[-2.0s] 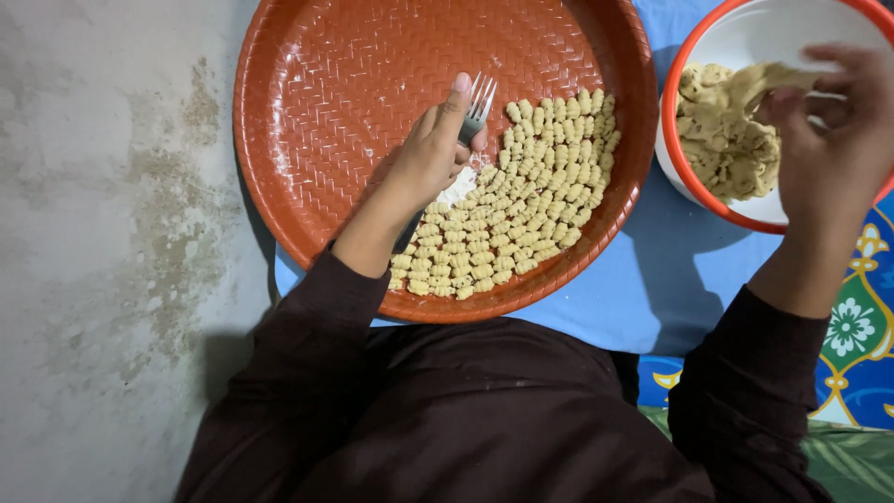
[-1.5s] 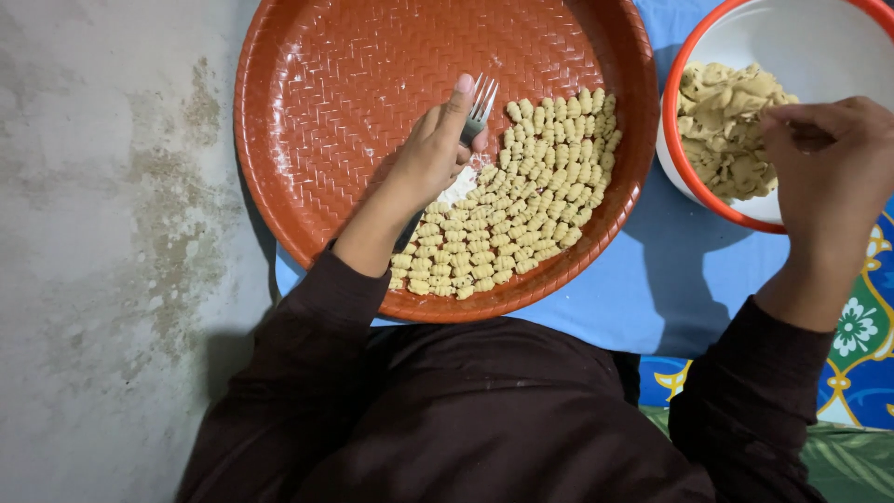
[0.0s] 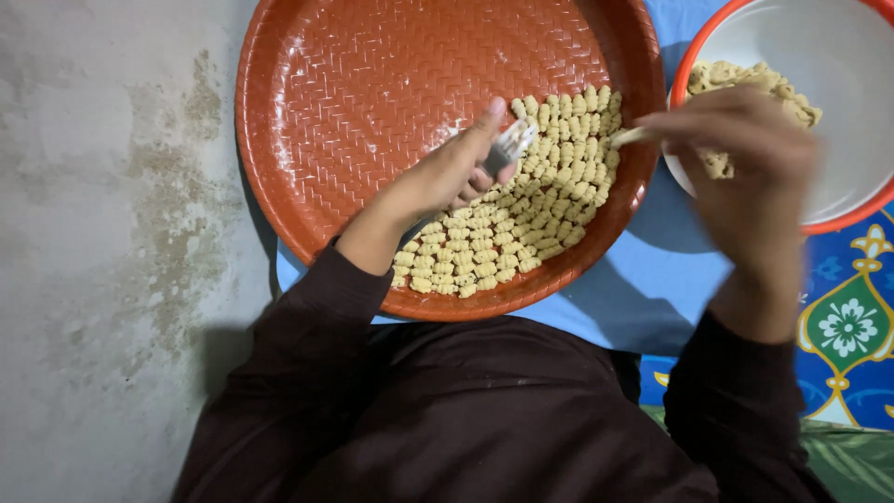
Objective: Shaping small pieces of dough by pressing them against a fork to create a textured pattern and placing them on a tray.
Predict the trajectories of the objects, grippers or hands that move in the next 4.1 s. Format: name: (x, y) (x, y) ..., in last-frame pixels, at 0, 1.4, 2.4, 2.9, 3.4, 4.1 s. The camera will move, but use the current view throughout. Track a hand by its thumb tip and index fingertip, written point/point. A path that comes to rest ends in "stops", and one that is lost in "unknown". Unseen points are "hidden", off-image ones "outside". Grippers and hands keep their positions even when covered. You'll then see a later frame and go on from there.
metal fork: (497, 158) (500, 159) (506, 163) (517, 158) (518, 166) (512, 169)
small piece of dough: (630, 136) (517, 142) (518, 149) (536, 151) stops
left hand: (490, 105)/(496, 180) (495, 104)/(509, 182) (522, 158)/(512, 191) (525, 168)/(524, 192) (526, 170)/(521, 199) (532, 175)/(504, 201)
right hand: (659, 137)/(657, 119) (525, 141)/(521, 138) (534, 142)/(528, 137) (513, 166)/(522, 121) (537, 139)/(533, 139) (543, 132)/(531, 133)

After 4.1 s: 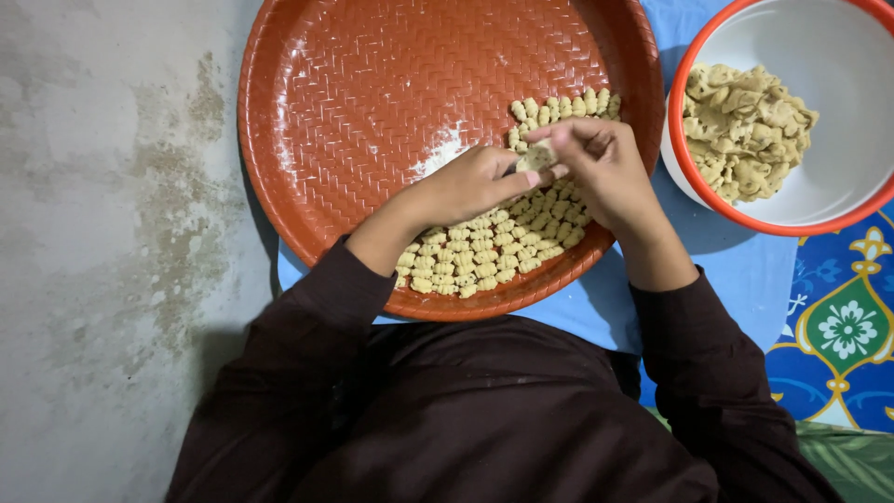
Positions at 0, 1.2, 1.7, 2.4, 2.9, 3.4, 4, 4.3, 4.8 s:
small piece of dough: (538, 158) (538, 152) (530, 165) (521, 165) (516, 158) (528, 149) (540, 168) stops
left hand: (533, 174)/(504, 200) (531, 174)/(502, 202) (531, 179)/(495, 202) (519, 181)/(490, 205) (521, 165)/(510, 196) (529, 154)/(502, 201) (534, 173)/(493, 206) (539, 181)/(497, 213) (535, 183)/(494, 215)
right hand: (544, 132)/(531, 133) (527, 156)/(529, 142) (528, 150)/(533, 143) (542, 136)/(546, 126) (535, 147)/(541, 128) (537, 146)/(537, 125) (548, 149)/(544, 149) (553, 157)/(549, 157) (548, 156)/(544, 160)

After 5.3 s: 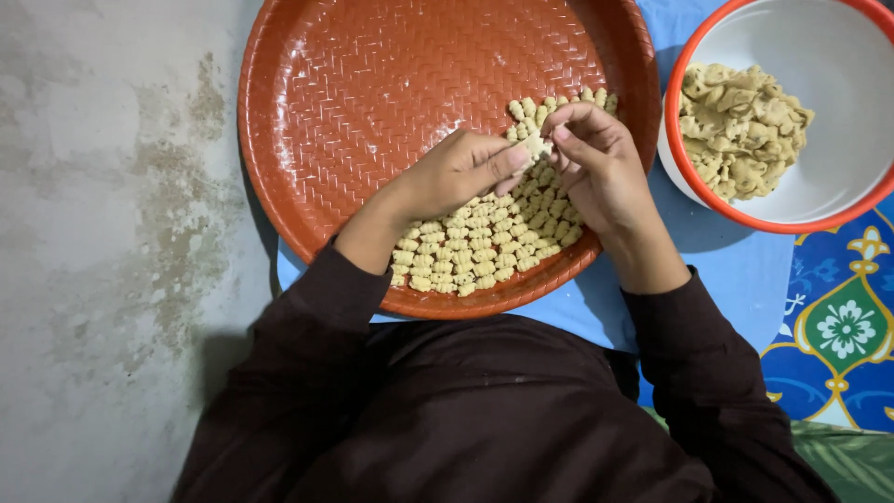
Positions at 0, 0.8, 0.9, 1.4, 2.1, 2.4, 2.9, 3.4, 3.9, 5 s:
metal fork: (497, 162) (495, 157) (496, 157) (496, 160) (492, 164) (495, 166) (499, 176) (500, 177) (501, 178) (494, 185)
small piece of dough: (535, 147) (529, 137) (529, 137) (530, 143) (517, 149) (519, 155) (523, 166) (519, 163) (518, 164) (523, 173)
left hand: (528, 154)/(504, 196) (518, 143)/(508, 184) (517, 143)/(507, 182) (517, 145)/(506, 185) (527, 164)/(490, 195) (525, 168)/(492, 198) (510, 164)/(485, 203) (507, 155)/(491, 199) (518, 148)/(483, 196) (516, 159)/(507, 204)
right hand: (562, 127)/(557, 117) (533, 147)/(550, 133) (534, 145)/(550, 132) (527, 153)/(538, 141) (543, 141)/(540, 146) (533, 149)/(541, 147) (538, 140)/(535, 137) (532, 143)/(527, 143) (559, 126)/(545, 116) (527, 180)/(523, 155)

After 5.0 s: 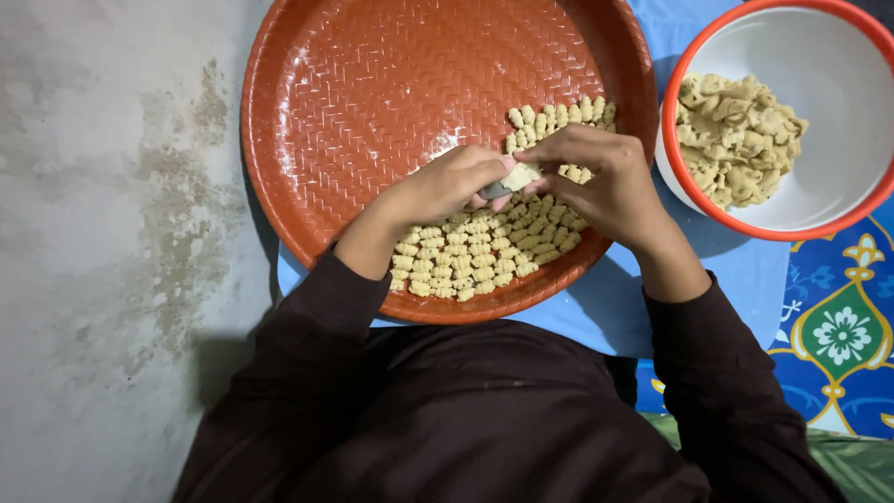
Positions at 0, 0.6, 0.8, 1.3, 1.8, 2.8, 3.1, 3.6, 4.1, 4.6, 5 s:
metal fork: (493, 189) (500, 170) (497, 166) (501, 173) (505, 177) (508, 163) stops
small piece of dough: (521, 176) (525, 162) (523, 157) (521, 165) (524, 170) (533, 153) (531, 147) (532, 144) (535, 144) (533, 148) (540, 144)
left hand: (514, 163)/(506, 207) (518, 174)/(522, 189) (510, 173)/(512, 194) (515, 174)/(513, 200) (517, 180)/(518, 204) (501, 171)/(517, 185) (503, 174)/(516, 188) (503, 173)/(515, 190) (505, 175)/(513, 194) stops
right hand: (525, 183)/(521, 158) (527, 180)/(527, 135) (529, 169)/(534, 113) (532, 155)/(531, 147) (528, 149)/(531, 142) (532, 148)/(533, 142) (539, 142)/(531, 140) (533, 141)/(533, 137) (530, 147)/(534, 140) (528, 150)/(535, 141) (531, 142)/(541, 131)

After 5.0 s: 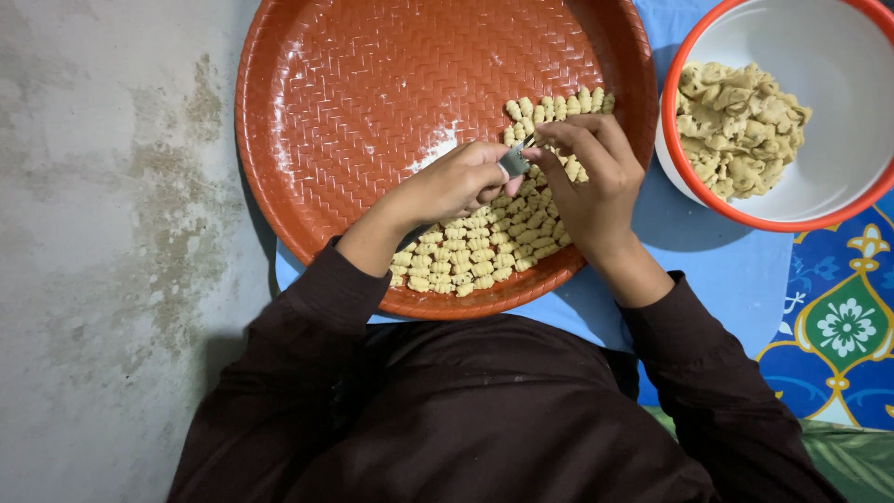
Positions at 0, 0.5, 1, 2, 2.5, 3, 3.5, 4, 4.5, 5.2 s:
metal fork: (513, 163) (514, 165) (516, 166) (516, 168) (500, 130) (446, 79) (447, 84) (450, 87) (451, 87) (465, 91)
small piece of dough: (541, 138) (545, 137) (546, 138) (549, 132) (570, 117) (516, 93) (502, 92) (510, 112) stops
left hand: (506, 172)/(514, 194) (509, 174)/(516, 197) (506, 175)/(512, 199) (505, 174)/(512, 201) (500, 136)/(494, 165) (448, 85)/(466, 104) (449, 93)/(466, 108) (451, 95)/(467, 111) (452, 97)/(468, 110) (463, 105)/(481, 120)
right hand: (532, 136)/(541, 125) (528, 138)/(541, 124) (536, 132)/(544, 119) (547, 128)/(545, 115) (570, 116)/(565, 103) (524, 95)/(512, 82) (514, 91)/(508, 95) (536, 95)/(501, 104) (551, 101)/(504, 111) (711, 151)/(741, 118)

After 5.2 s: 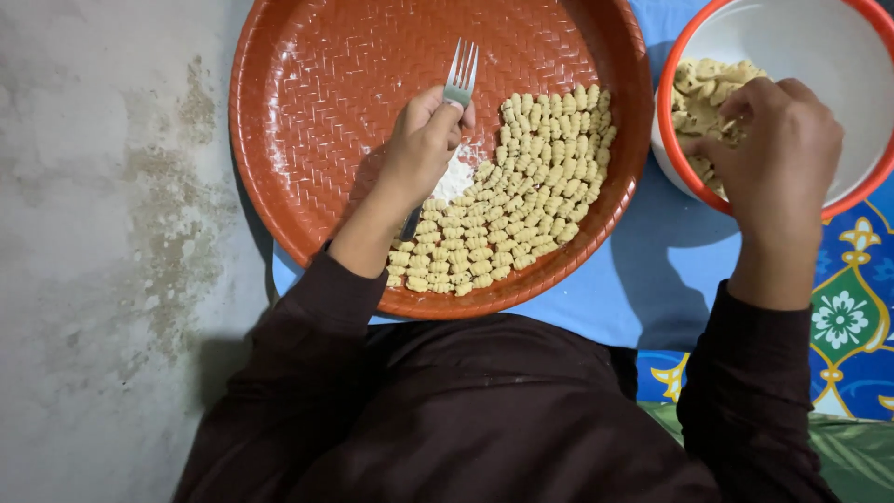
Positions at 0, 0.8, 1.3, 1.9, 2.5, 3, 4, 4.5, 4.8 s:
metal fork: (457, 96) (459, 105) (462, 108) (503, 150) (499, 155) (499, 158) (501, 160) (502, 168) (495, 166)
small piece of dough: hidden (737, 119) (812, 95) (527, 129) (519, 141) (520, 144) (520, 147) (514, 160) (514, 159)
left hand: (456, 110)/(474, 125) (457, 116)/(473, 131) (461, 117)/(476, 136) (498, 159)/(515, 174) (494, 162)/(510, 172) (495, 164)/(511, 176) (515, 158)/(493, 201) stops
right hand: (705, 149)/(733, 115) (765, 114)/(745, 109) (834, 80)/(830, 65) (536, 135)/(532, 131) (520, 147)/(524, 143) (522, 148)/(510, 143) (508, 166)/(512, 127) (523, 145)/(517, 141) (520, 139)/(518, 129)

